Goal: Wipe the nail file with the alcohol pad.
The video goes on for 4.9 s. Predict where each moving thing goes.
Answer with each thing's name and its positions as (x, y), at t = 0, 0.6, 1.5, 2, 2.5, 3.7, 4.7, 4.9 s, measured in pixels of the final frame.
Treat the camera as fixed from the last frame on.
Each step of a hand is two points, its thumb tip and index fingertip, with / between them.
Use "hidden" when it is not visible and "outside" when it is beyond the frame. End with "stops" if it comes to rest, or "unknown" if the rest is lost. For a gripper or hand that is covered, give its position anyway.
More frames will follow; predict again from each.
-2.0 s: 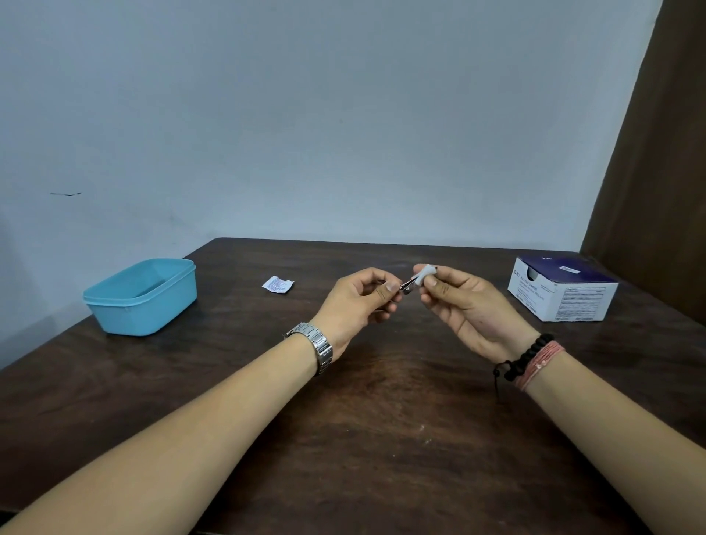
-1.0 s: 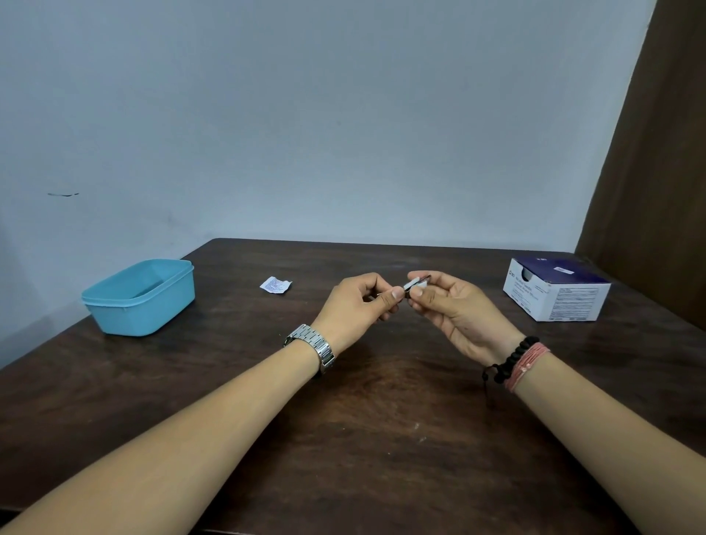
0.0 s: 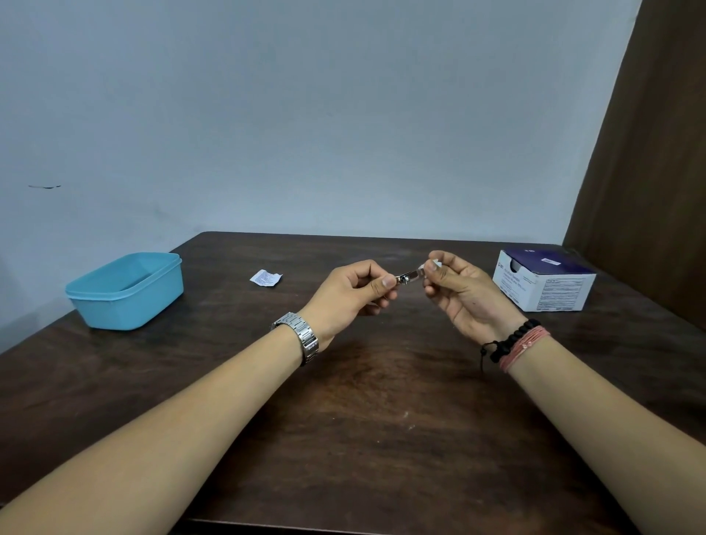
metal nail clipper with file: (406, 277) (390, 265) (388, 285) stops
white alcohol pad: (435, 265) (414, 271) (405, 296) (404, 284) (397, 288) (394, 286) (392, 293) (394, 292)
left hand: (395, 278)/(393, 288) (379, 265)/(385, 278) (386, 284)/(399, 269) (383, 285)/(394, 277) (387, 289)/(388, 281) (380, 280)/(393, 272) (380, 276)/(384, 273) (377, 272)/(381, 270)
right hand: (429, 266)/(429, 255) (412, 276)/(411, 262) (404, 290)/(403, 278) (401, 297)/(394, 267) (399, 294)/(391, 261) (396, 292)/(402, 284) (388, 300)/(396, 285) (393, 298)/(398, 281)

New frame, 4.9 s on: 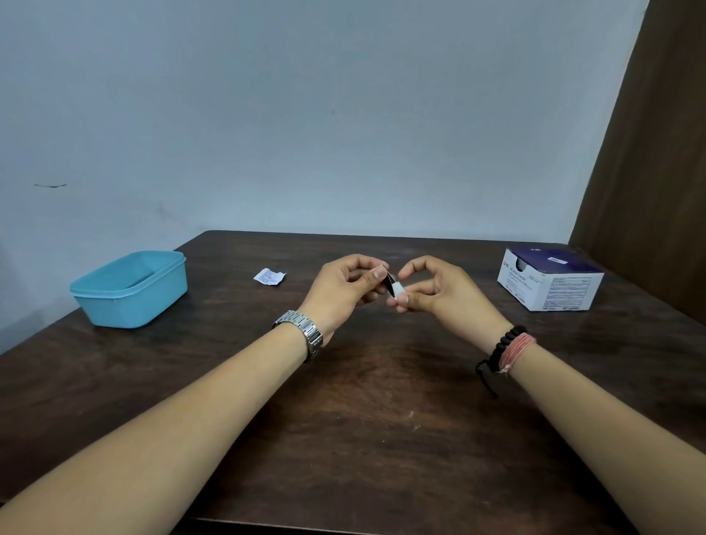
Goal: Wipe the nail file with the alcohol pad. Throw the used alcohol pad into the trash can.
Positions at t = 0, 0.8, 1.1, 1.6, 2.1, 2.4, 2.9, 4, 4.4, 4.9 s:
metal nail clipper with file: (389, 283) (380, 283) (386, 285) (393, 285) (385, 275) (371, 272) (148, 243) hidden hidden hidden
white alcohol pad: (398, 290) (389, 288) (402, 279) (401, 277) (393, 289) (386, 297) (391, 293) (375, 307) (381, 286) hidden
printed alcohol pad wrapper: (269, 277) (269, 277) (269, 277) (269, 277) (269, 277) (269, 277) (269, 277) (282, 268) (374, 275) (395, 284)
left hand: (382, 270)/(386, 268) (382, 272)/(381, 275) (379, 275)/(383, 271) (382, 277)/(387, 271) (378, 271)/(386, 264) (367, 257)/(366, 260) (163, 226)/(159, 222) (283, 276)/(277, 254) (369, 283)/(362, 274) (389, 284)/(389, 276)
right hand: (398, 296)/(402, 280) (390, 295)/(393, 287) (404, 277)/(407, 277) (405, 276)/(407, 277) (395, 292)/(396, 292) (386, 295)/(393, 298) (396, 287)/(381, 286) (376, 306)/(375, 305) (387, 286)/(391, 285) (393, 286)/(404, 287)

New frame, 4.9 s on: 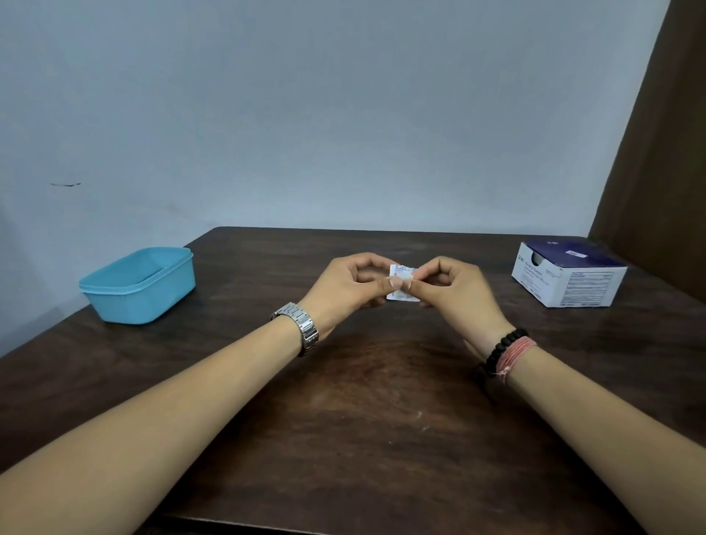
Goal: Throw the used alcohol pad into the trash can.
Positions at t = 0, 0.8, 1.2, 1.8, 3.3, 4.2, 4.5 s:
left hand: (398, 280)/(398, 272) (395, 284)/(395, 277) (383, 285)/(386, 276) (399, 282)/(397, 276) (398, 281)/(395, 273) (386, 276)/(393, 267) (389, 277)/(393, 269)
right hand: (401, 283)/(413, 283) (401, 286)/(406, 279) (398, 298)/(397, 287) (401, 282)/(407, 284) (400, 285)/(406, 281) (391, 294)/(394, 287) (399, 282)/(408, 280)

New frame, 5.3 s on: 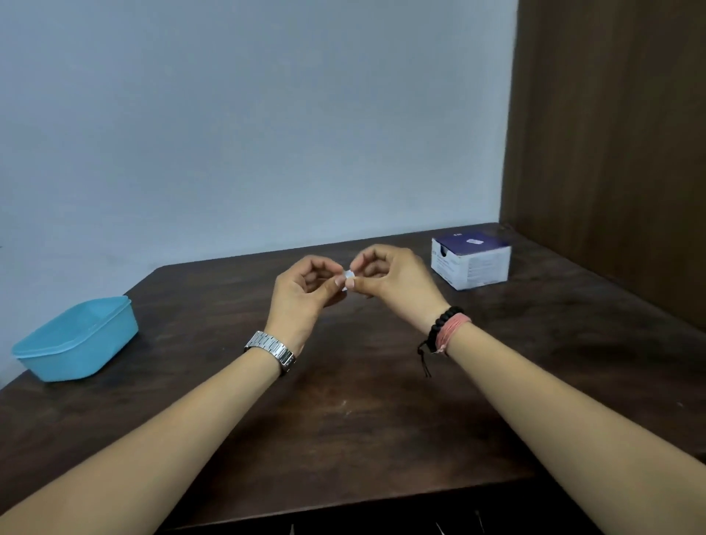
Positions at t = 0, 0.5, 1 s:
printed alcohol pad wrapper: (349, 279) outside hidden
left hand: (343, 284)/(339, 276) outside outside
right hand: (346, 286)/(354, 277) outside outside

